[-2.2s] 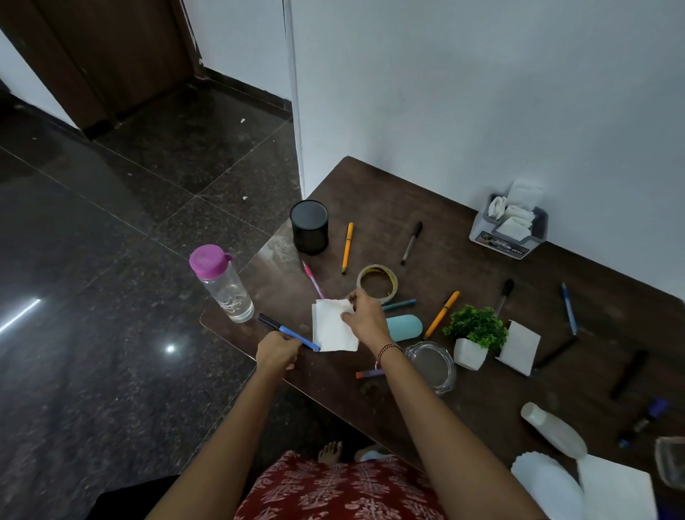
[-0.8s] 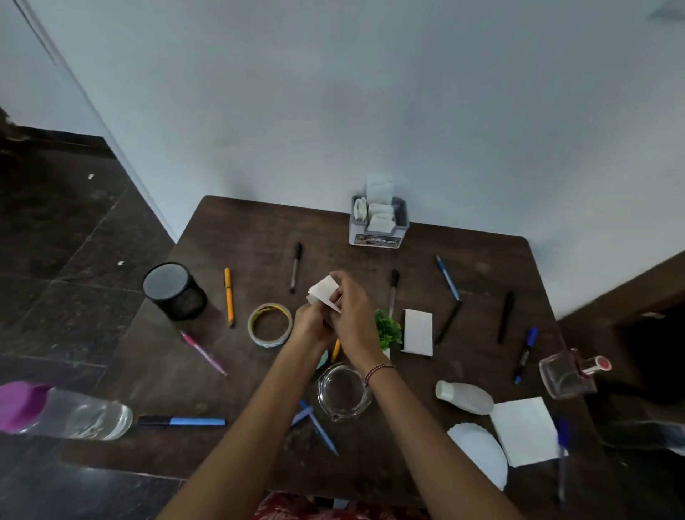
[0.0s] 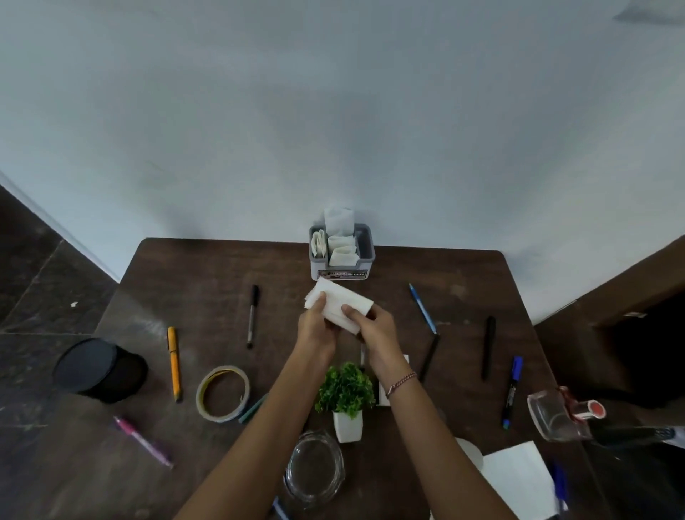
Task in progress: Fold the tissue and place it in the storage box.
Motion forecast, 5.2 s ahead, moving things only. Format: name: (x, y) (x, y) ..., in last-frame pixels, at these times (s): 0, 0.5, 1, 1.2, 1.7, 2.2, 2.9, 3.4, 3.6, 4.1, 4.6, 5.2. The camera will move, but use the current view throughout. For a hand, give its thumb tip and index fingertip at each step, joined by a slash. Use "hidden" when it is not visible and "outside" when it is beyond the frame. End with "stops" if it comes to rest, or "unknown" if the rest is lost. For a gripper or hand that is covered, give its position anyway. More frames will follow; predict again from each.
white paper tissue: (339, 303) (382, 234) (374, 226) (370, 230) (367, 237) stops
white paper tissue: (522, 482) (522, 482) (522, 482) (522, 482) (522, 482) (522, 482) (522, 482) (518, 484) (517, 489) (528, 466) (493, 428) (416, 373)
left hand: (326, 293)/(334, 295) (366, 230)/(383, 239) (359, 214)/(377, 226) (358, 213)/(376, 226) (374, 241)/(380, 244) (394, 323)/(402, 319) (493, 463)/(491, 442) (508, 471)/(505, 450) (510, 464)/(506, 447) (519, 443)/(510, 436) (487, 420)/(469, 415) (386, 369)/(393, 361)
right hand: (341, 309)/(346, 304) (386, 237)/(391, 234) (374, 232)/(380, 231) (371, 233)/(376, 235) (386, 250)/(387, 251) (414, 323)/(411, 319) (527, 480)/(525, 460) (531, 460)/(534, 434) (530, 459)/(523, 444) (546, 457)/(545, 435) (514, 424)/(496, 416) (431, 380)/(430, 369)

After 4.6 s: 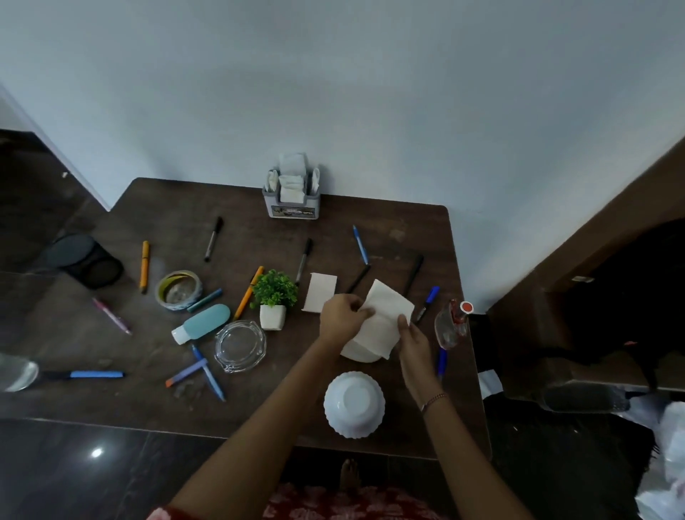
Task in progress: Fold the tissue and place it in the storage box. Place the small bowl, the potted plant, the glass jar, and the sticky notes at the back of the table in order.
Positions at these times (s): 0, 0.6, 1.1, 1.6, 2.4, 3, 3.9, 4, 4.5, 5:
white paper tissue: (382, 318) (316, 262) (282, 235) (291, 186) (292, 167) (290, 170) (290, 176) (290, 176) (290, 176) hidden
left hand: (372, 306)/(363, 306) (293, 259)/(301, 255) (265, 226)/(271, 222) (260, 189)/(263, 180) (283, 182)/(289, 180) (282, 180)/(282, 178) (268, 184)/(260, 160) (260, 189)/(252, 166) (237, 232)/(227, 210) (281, 301)/(270, 285)
right hand: (399, 316)/(394, 318) (330, 271)/(327, 259) (304, 230)/(294, 225) (293, 189)/(305, 190) (302, 168)/(296, 166) (295, 169)/(298, 165) (297, 182)/(301, 182) (293, 188)/(296, 189) (264, 228)/(266, 227) (308, 294)/(306, 290)

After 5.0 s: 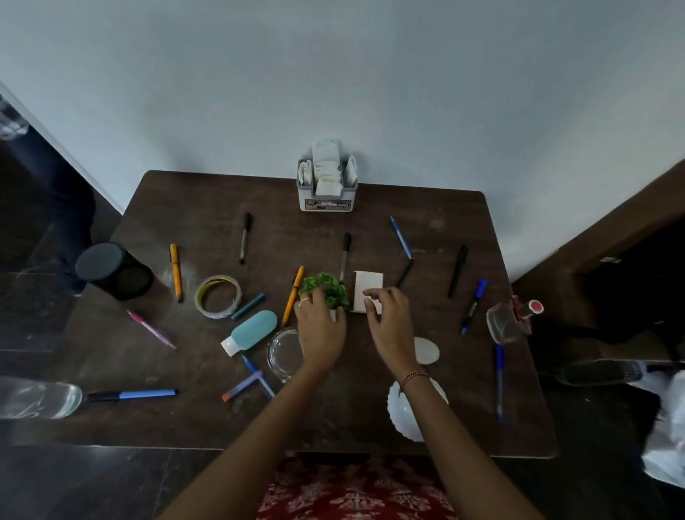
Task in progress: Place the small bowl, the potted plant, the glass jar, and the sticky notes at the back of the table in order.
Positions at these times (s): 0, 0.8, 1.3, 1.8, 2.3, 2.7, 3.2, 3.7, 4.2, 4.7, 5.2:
small white scalloped bowl: (412, 409) (410, 400) (410, 402) (411, 406) (408, 338) (390, 250) (390, 196) (378, 188) stops
left hand: (338, 308)/(323, 291) (395, 390)/(383, 404) (394, 387)/(373, 393) (387, 381)/(393, 387) (386, 307)/(393, 318) (370, 252)/(364, 253) (373, 205)/(366, 205) (372, 204)/(364, 202) (367, 199)/(366, 191) (358, 198)/(363, 196) (312, 246)/(312, 242)
right hand: (368, 300)/(364, 295) (447, 375)/(453, 388) (431, 373)/(444, 400) (434, 383)/(434, 398) (433, 330)/(437, 336) (397, 265)/(408, 260) (406, 201)/(419, 193) (393, 196)/(402, 187) (393, 198)/(401, 193) (396, 197)/(408, 190) (358, 246)/(365, 245)

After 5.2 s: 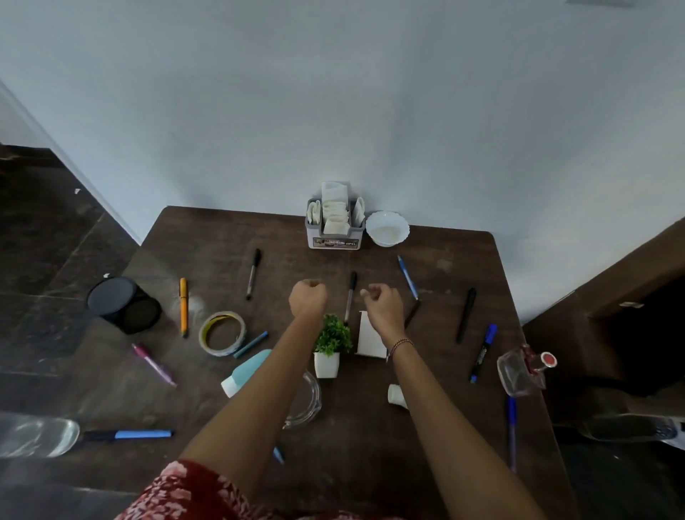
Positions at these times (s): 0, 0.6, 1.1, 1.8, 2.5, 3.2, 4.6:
small green plant in white pot: (331, 344) (327, 344) (328, 346) (366, 268) (397, 206) (394, 218) (389, 219)
left hand: (318, 286)/(319, 282) (314, 330)/(315, 324) (313, 318)/(308, 329) (351, 252)/(353, 260) (388, 185)/(386, 196) (385, 195)/(381, 203) (288, 324)/(292, 331)
right hand: (364, 289)/(371, 287) (335, 325)/(347, 335) (349, 325)/(344, 343) (361, 265)/(378, 265) (399, 198)/(401, 206) (396, 210)/(407, 214) (320, 332)/(331, 326)

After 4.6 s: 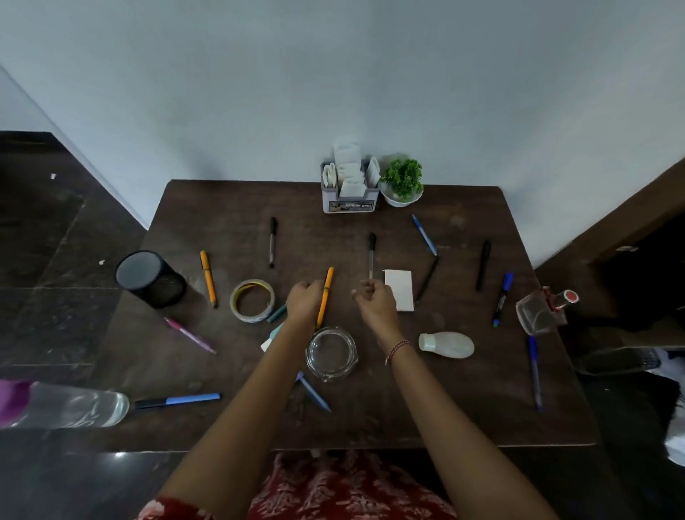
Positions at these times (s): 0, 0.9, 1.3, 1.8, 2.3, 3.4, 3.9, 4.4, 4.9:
shallow clear glass jar: (332, 354) (331, 352) (335, 352) (346, 350) (357, 345) (439, 218) (447, 200) (439, 195) (440, 194)
left hand: (322, 283)/(325, 291) (311, 334)/(309, 335) (318, 335)/(302, 331) (334, 340)/(322, 340) (355, 339)/(344, 331) (429, 227)/(427, 217) (446, 214)/(436, 211) (442, 207)/(439, 214) (434, 207)/(437, 206)
right hand: (353, 288)/(361, 283) (352, 357)/(349, 355) (351, 357)/(351, 350) (354, 362)/(365, 343) (363, 361)/(372, 340) (464, 224)/(458, 220) (464, 199)/(468, 194) (455, 188)/(453, 186) (471, 185)/(469, 179)

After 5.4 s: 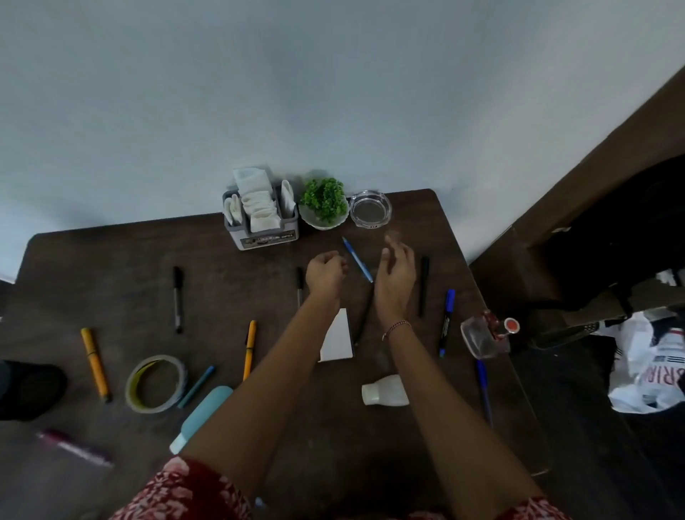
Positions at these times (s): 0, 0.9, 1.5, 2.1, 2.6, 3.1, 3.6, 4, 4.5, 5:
white sticky note pad: (337, 338) (337, 338) (333, 336) (329, 334) (368, 266) (416, 213) (424, 219) (418, 218) (420, 212) (420, 202)
left hand: (338, 263)/(339, 256) (253, 345)/(258, 335) (318, 347)/(319, 350) (316, 348)/(310, 346) (366, 284)/(363, 278) (403, 222)/(395, 219) (418, 232)/(410, 225) (407, 230)/(400, 228) (427, 239)/(410, 217) (418, 230)/(404, 205)
right hand: (387, 249)/(386, 237) (306, 352)/(306, 332) (341, 360)/(350, 342) (346, 348)/(353, 334) (385, 277)/(388, 267) (438, 204)/(438, 202) (434, 225)/(440, 215) (432, 222)/(436, 208) (438, 239)/(428, 216) (434, 211)/(429, 197)

